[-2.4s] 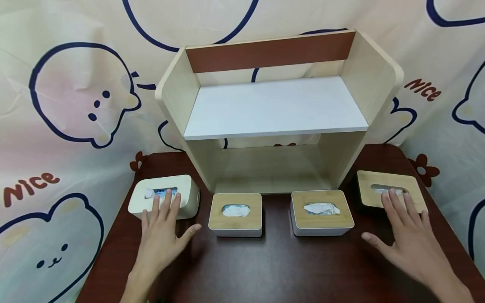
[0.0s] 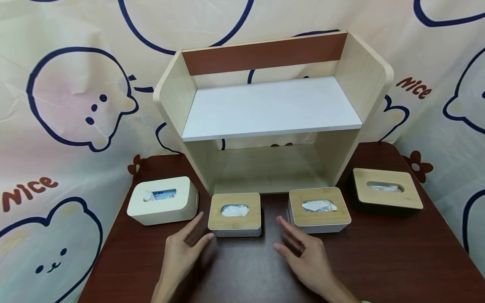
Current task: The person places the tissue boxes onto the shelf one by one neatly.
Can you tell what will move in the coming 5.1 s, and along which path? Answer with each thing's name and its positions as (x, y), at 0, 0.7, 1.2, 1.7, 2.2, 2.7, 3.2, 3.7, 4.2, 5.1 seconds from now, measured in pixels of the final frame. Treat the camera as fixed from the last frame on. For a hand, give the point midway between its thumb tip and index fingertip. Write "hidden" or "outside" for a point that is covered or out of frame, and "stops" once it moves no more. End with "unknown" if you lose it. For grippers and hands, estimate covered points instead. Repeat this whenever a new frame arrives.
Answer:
small white tissue box with wooden lid: (235, 214) (235, 214) (235, 213) (236, 207) (236, 193) (236, 180) (239, 172) stops
left hand: (203, 223) (207, 224) (209, 223) (209, 217) (209, 203) (211, 188) (214, 178) (213, 178) (213, 179) (213, 185)
right hand: (270, 231) (255, 226) (253, 223) (255, 215) (254, 201) (254, 184) (256, 177) (253, 176) (252, 176) (253, 184)

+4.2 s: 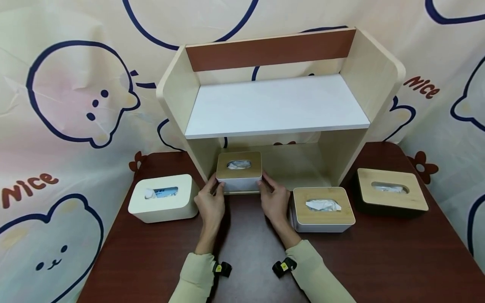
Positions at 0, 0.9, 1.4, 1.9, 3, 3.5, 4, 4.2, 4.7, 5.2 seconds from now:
wider white tissue box with wooden lid: (323, 209) (323, 209) (323, 209) (323, 209) (323, 209) (323, 209) (323, 209) (324, 210) (320, 206) (306, 186)
left hand: (216, 177) (215, 183) (221, 195) (237, 200) (286, 213) (295, 217) (295, 217) (295, 217) (290, 213) (278, 193)
right hand: (255, 175) (256, 183) (254, 207) (266, 224) (353, 214) (344, 215) (344, 216) (344, 216) (341, 214) (325, 192)

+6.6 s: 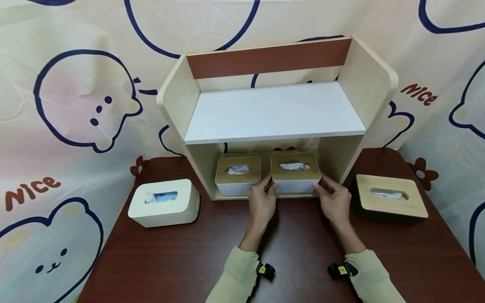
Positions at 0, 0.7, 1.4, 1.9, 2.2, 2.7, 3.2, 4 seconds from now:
left hand: (270, 177) (270, 178) (270, 178) (267, 189) (253, 197) (226, 209) (189, 218) (132, 223)
right hand: (312, 178) (312, 179) (312, 180) (316, 187) (312, 198) (282, 207) (246, 211) (208, 209)

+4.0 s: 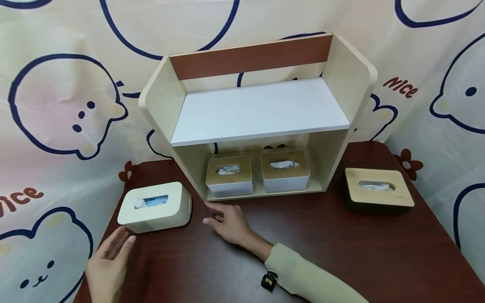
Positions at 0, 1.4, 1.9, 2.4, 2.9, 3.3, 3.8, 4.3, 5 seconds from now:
cream plastic tissue box: (155, 207) (153, 207) (154, 208) (156, 212) (179, 215) (207, 208) (227, 192) (239, 185) (227, 174)
left hand: (122, 229) (119, 219) (121, 222) (121, 230) (142, 234) (170, 228) (189, 210) (199, 201) (180, 190)
right hand: (199, 211) (177, 207) (177, 207) (185, 211) (210, 214) (238, 209) (259, 199) (271, 193) (269, 181)

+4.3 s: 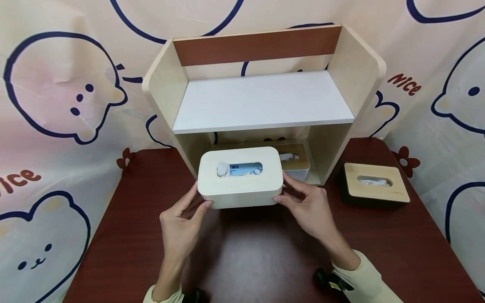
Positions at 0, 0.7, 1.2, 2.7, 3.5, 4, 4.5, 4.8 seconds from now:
cream plastic tissue box: (240, 177) (231, 164) (222, 129) (219, 87) stops
left hand: (201, 191) (183, 180) (168, 143) (172, 90) (175, 96) (176, 131) (205, 160) (226, 166)
right hand: (272, 185) (272, 174) (269, 138) (253, 87) (254, 91) (273, 116) (290, 151) (292, 163)

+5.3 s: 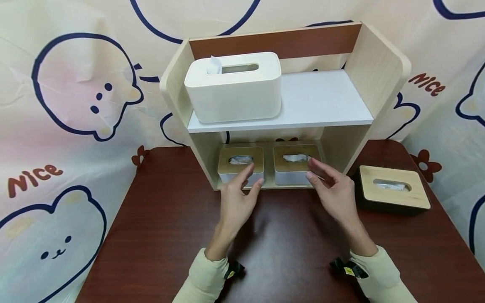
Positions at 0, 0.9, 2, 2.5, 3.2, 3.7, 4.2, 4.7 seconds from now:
dark green tissue box with wooden lid: (393, 190) (393, 190) (393, 190) (392, 189) (392, 190) (394, 196) (401, 195) (395, 192)
left hand: (254, 171) (309, 188) (351, 197) (361, 196) (360, 194) (359, 195) (362, 192) (349, 193)
right hand: (304, 168) (338, 194) (426, 210) (428, 203) (422, 203) (428, 209) (437, 213) (436, 208)

